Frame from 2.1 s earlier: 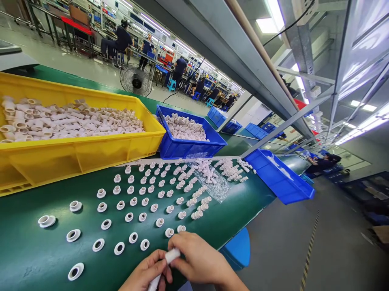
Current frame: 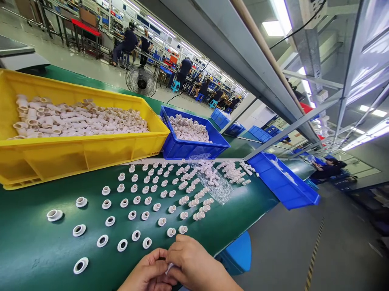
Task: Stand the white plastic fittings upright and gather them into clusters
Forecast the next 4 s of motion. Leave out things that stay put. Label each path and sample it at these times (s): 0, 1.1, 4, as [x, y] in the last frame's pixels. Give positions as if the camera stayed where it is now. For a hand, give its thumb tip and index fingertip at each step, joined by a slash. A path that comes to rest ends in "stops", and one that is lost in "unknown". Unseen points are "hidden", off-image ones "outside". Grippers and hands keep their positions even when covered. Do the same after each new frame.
white plastic fitting: [170, 267] [188, 212] hidden
right hand: [168, 272]/[171, 271] [189, 215]/[186, 211] unknown

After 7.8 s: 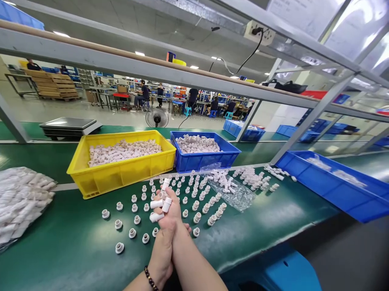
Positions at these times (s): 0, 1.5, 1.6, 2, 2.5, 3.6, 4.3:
handful of white plastic fittings: [161, 204] [167, 204] [168, 203] [165, 242] [165, 257] [171, 265] [173, 263]
left hand: [173, 220]/[185, 223] [192, 249]/[183, 229] [194, 254]/[185, 230] [160, 222]/[177, 226] unknown
right hand: [167, 186]/[160, 191] [173, 188]/[167, 191] [174, 188]/[168, 190] [165, 243]/[160, 234] [168, 260]/[164, 251] [198, 225]/[199, 220] [201, 227]/[194, 223]

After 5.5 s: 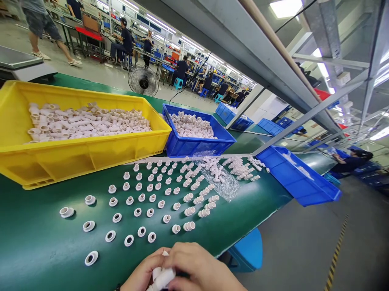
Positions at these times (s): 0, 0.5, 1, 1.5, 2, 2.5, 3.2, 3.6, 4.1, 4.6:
handful of white plastic fittings: hidden [162, 273] [162, 275] [164, 275] [166, 275] [165, 272] [161, 276] [161, 276] [155, 284] hidden
white plastic fitting: [165, 277] [180, 228] [178, 229] stops
white plastic fitting: hidden hidden hidden [165, 278] [181, 205] [179, 204] [173, 216] [169, 215] stops
right hand: [170, 276]/[164, 268] [183, 229]/[180, 231] [179, 240]/[174, 237] [168, 281]/[165, 270] [184, 205]/[183, 205] [180, 207]/[180, 205] [177, 220]/[174, 220] [171, 216]/[173, 219] [164, 278]/[171, 258] [166, 262]/[168, 261]

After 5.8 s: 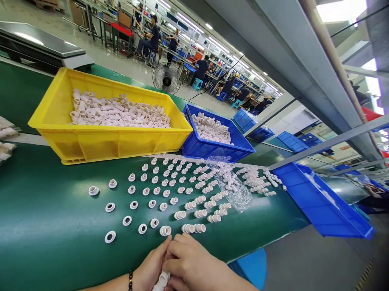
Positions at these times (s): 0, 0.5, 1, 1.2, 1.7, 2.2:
white plastic fitting: [165, 276] [201, 186] [191, 190] stops
left hand: [175, 234]/[177, 261] [182, 257]/[184, 275] [180, 258]/[184, 271] [180, 259]/[184, 270] [177, 255]/[182, 264] unknown
right hand: [164, 286]/[169, 277] [205, 195]/[198, 191] [195, 189]/[194, 189] [194, 190]/[195, 192] [180, 226]/[182, 228] [166, 276]/[166, 269]

